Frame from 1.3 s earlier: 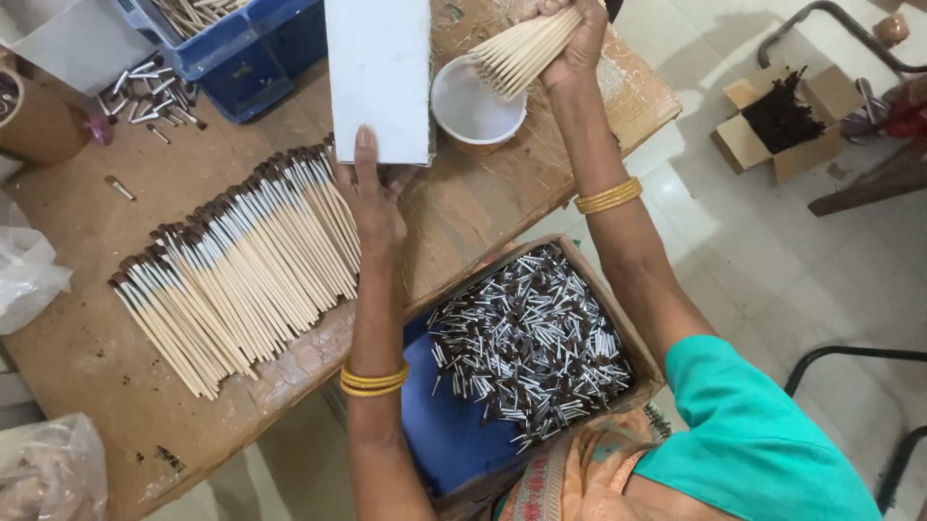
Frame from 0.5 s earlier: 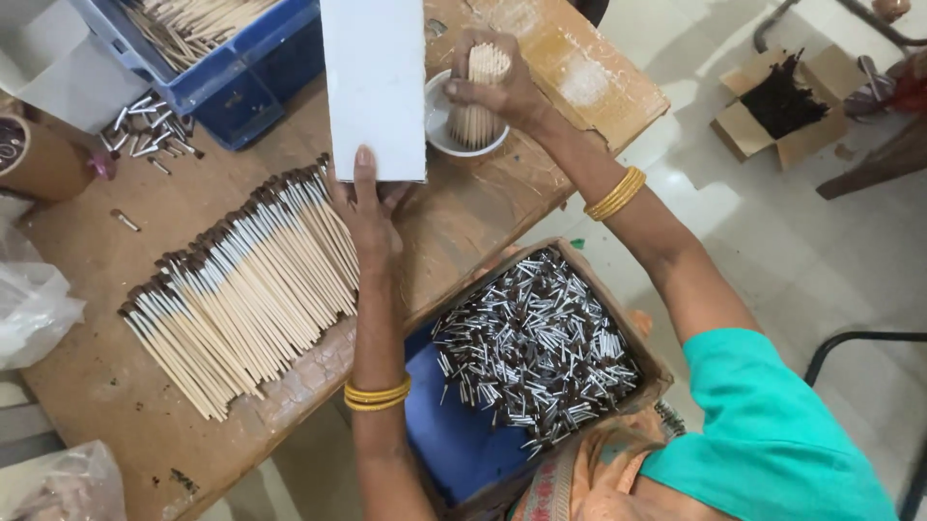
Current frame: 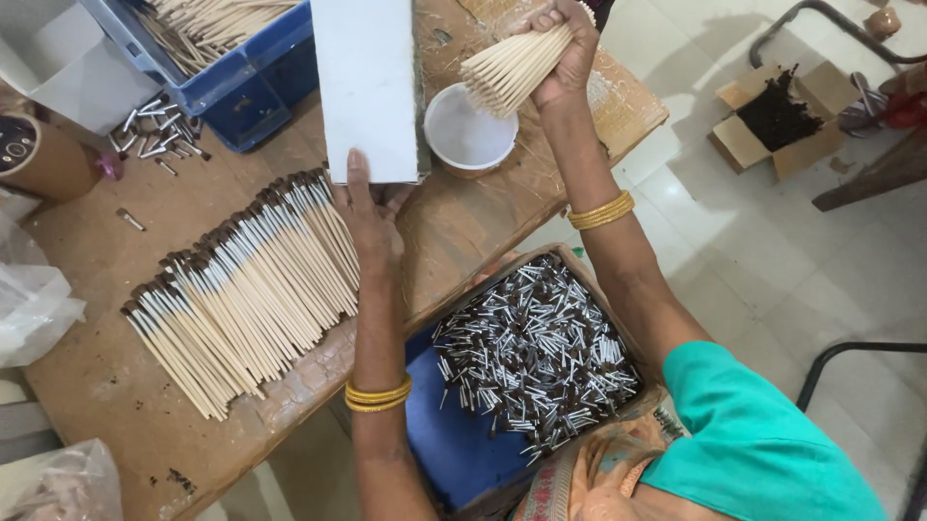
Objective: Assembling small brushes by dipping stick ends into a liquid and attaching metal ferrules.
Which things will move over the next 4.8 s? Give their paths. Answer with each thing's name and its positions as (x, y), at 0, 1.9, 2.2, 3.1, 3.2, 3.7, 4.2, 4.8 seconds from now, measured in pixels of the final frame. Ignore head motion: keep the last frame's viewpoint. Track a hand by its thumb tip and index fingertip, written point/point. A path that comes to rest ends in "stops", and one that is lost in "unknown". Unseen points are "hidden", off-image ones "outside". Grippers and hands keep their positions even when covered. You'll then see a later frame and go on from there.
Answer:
white cardboard box: (366, 90) (353, 90) (401, 95) (431, 115) (423, 111) stops
bundle of wooden sticks: (519, 67) (553, 66) (587, 42) (662, 109) (599, 86) (570, 53) (521, 17) (665, 95)
left hand: (352, 161)/(354, 146) (344, 170)/(354, 148) (390, 165)/(332, 140) (448, 201)/(379, 163) (444, 197)/(374, 163) (433, 195)/(361, 162) (446, 196)/(374, 164) (446, 196)/(375, 169)
right hand: (558, 3)/(563, 24) (603, 11)/(604, 30) outside/(585, 7) (652, 73)/(663, 69) (583, 45)/(589, 32) (545, 40)/(555, 19) outside (727, 33)/(724, 47)

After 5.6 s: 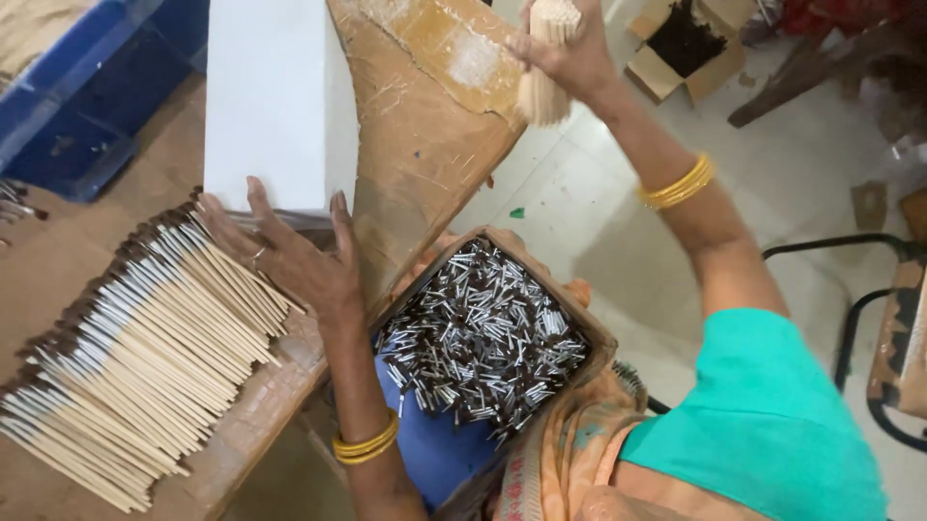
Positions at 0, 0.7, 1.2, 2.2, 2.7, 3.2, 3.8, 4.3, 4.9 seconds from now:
bundle of wooden sticks: (549, 61) (549, 59) (523, 260) (430, 402) (449, 388) (434, 390) (419, 402) (406, 401) (384, 406)
bundle of wooden sticks: hidden hidden hidden hidden hidden (473, 354) (351, 148) (330, 207) hidden
left hand: (339, 196)/(251, 187) (342, 203)/(243, 194) (465, 320)/(485, 305) (454, 390)/(433, 373) (459, 388)/(445, 373) (455, 381)/(445, 370) (439, 391)/(431, 381) (426, 393)/(419, 383) (400, 389)/(392, 381)
right hand: (507, 39)/(519, 31) (551, 39)/(573, 27) (529, 229)/(507, 239) (451, 424)/(422, 372) (452, 384)/(449, 374) (458, 351)/(456, 347) (354, 194)/(317, 137) (357, 252)/(342, 214) (425, 370)/(378, 326)

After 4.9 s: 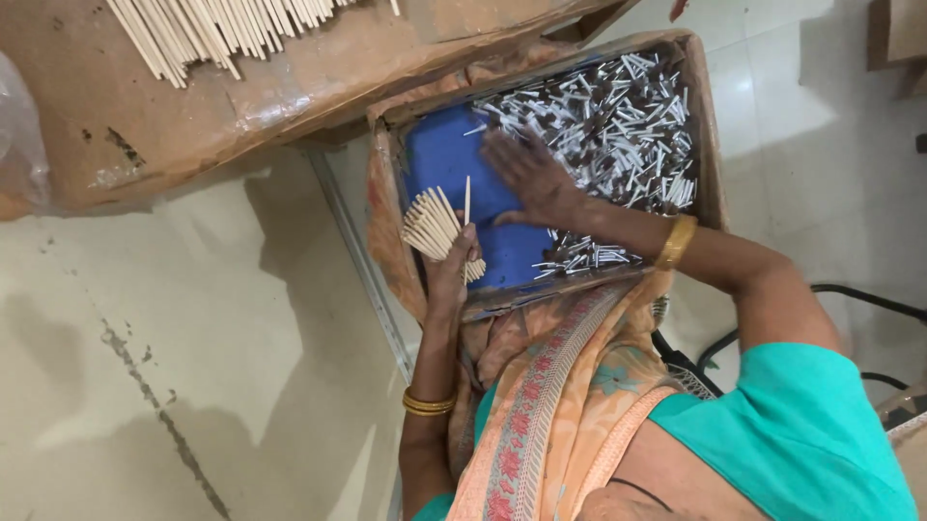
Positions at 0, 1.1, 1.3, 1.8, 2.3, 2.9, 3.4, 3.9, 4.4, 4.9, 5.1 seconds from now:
bundle of wooden sticks: (440, 233) (436, 238) (436, 237) (447, 238) (494, 259) (445, 248) (455, 244) (444, 257) (439, 249) (457, 262) (447, 262)
metal ferrule with bristles: hidden hidden hidden (505, 165) (519, 181) (457, 190) stops
metal ferrule with bristles: hidden hidden hidden hidden hidden hidden (517, 183) (465, 195) stops
metal ferrule with bristles: hidden hidden hidden hidden hidden hidden hidden hidden (497, 183) (477, 193) (477, 193)
left hand: (469, 228)/(461, 215) (469, 233)/(461, 217) (468, 232)/(459, 217) (478, 239)/(478, 225) (504, 243)/(494, 228) (478, 246)/(471, 229) (484, 248)/(488, 236) (471, 254)/(464, 246) (471, 247)/(474, 232) (481, 265)/(472, 255) (474, 260)/(468, 251)
right hand: (495, 228)/(482, 152) (514, 136)/(507, 125) (479, 154)/(487, 139) (513, 150)/(505, 150) (516, 178)/(516, 183) (507, 164)/(492, 143) (521, 179)/(513, 178) (470, 178)/(462, 163) (505, 165)/(502, 167) (495, 158)/(482, 144) (502, 146)/(480, 132)

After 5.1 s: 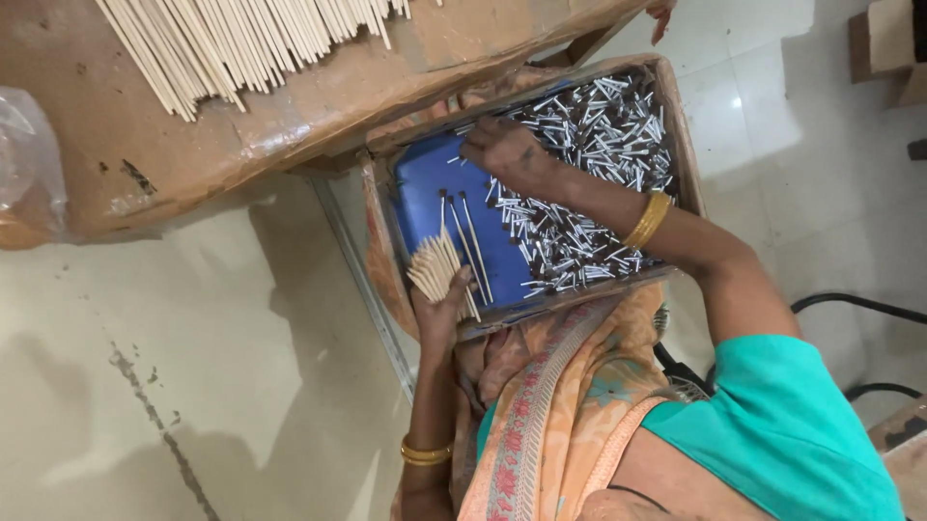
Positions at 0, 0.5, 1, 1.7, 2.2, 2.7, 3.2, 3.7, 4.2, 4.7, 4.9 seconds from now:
bundle of wooden sticks: (439, 271) (444, 257) (434, 276) (435, 261) (477, 275) (430, 262) (439, 264) (441, 272) (424, 262) (477, 275) (493, 266)
left hand: (465, 268)/(460, 259) (479, 254)/(479, 244) (459, 278)/(453, 269) (462, 262)/(467, 251) (478, 277)/(469, 259) (467, 263)/(460, 255) (473, 266)/(472, 257) (465, 273)/(457, 266) (452, 257)/(457, 251) (480, 268)/(470, 252) (479, 277)/(477, 256)
right hand: (490, 157)/(468, 145) (499, 186)/(497, 190) (470, 176)/(467, 162) (493, 192)/(487, 196) (479, 211)/(483, 214) (480, 187)/(478, 181) (493, 193)/(489, 196) (447, 196)/(447, 172) (476, 179)/(472, 184) (473, 196)/(478, 204) (473, 149)/(476, 137)

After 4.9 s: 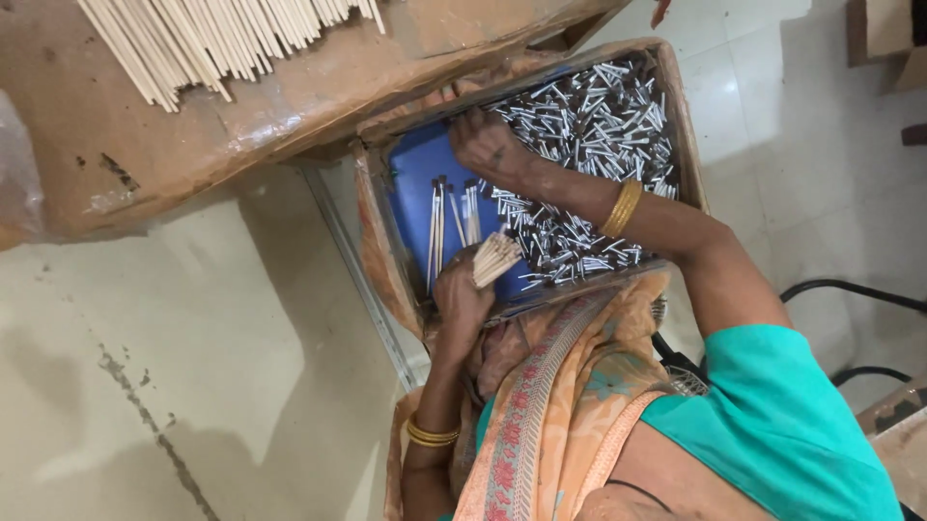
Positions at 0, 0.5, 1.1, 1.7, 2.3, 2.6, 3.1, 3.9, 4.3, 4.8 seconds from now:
bundle of wooden sticks: (492, 260) (420, 254) (468, 266) (423, 255) (449, 272) (424, 269) (431, 261) (427, 269) (428, 264) (435, 274)
left hand: (479, 272)/(475, 251) (455, 252)/(453, 238) (471, 266)/(460, 255) (456, 250)/(458, 236) (467, 275)/(457, 265) (455, 266)/(447, 252) (460, 258)/(466, 244) (455, 263)/(452, 252) (459, 259)/(462, 248) (460, 274)/(451, 266)
right hand: (470, 142)/(473, 130) (477, 167)/(477, 165) (464, 189)/(467, 189) (476, 169)/(472, 173) (480, 180)/(478, 170) (491, 159)/(482, 155) (484, 183)/(480, 187) (450, 180)/(452, 172) (477, 187)/(476, 190) (475, 173)/(476, 165)

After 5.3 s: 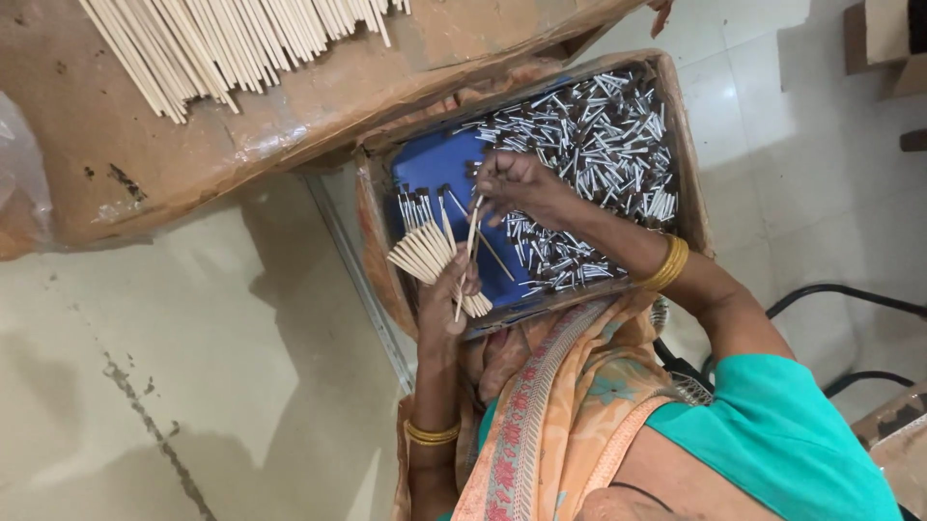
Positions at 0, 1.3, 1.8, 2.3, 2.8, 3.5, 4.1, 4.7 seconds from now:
bundle of wooden sticks: (432, 260) (434, 262) (444, 276) (428, 262) (476, 276) (429, 261) (435, 271) (434, 254)
left hand: (461, 257)/(465, 247) (468, 264)/(469, 249) (465, 271)/(460, 265) (459, 259)/(462, 246) (473, 272)/(464, 258) (459, 257)/(463, 242) (459, 275)/(457, 265) (464, 252)/(468, 238)
right hand: (484, 180)/(482, 186) (493, 187)/(489, 190) (478, 187)/(479, 171) (484, 188)/(482, 187) (476, 206)/(477, 215) (479, 180)/(477, 183) (492, 165)/(490, 157) (487, 172)/(484, 179)

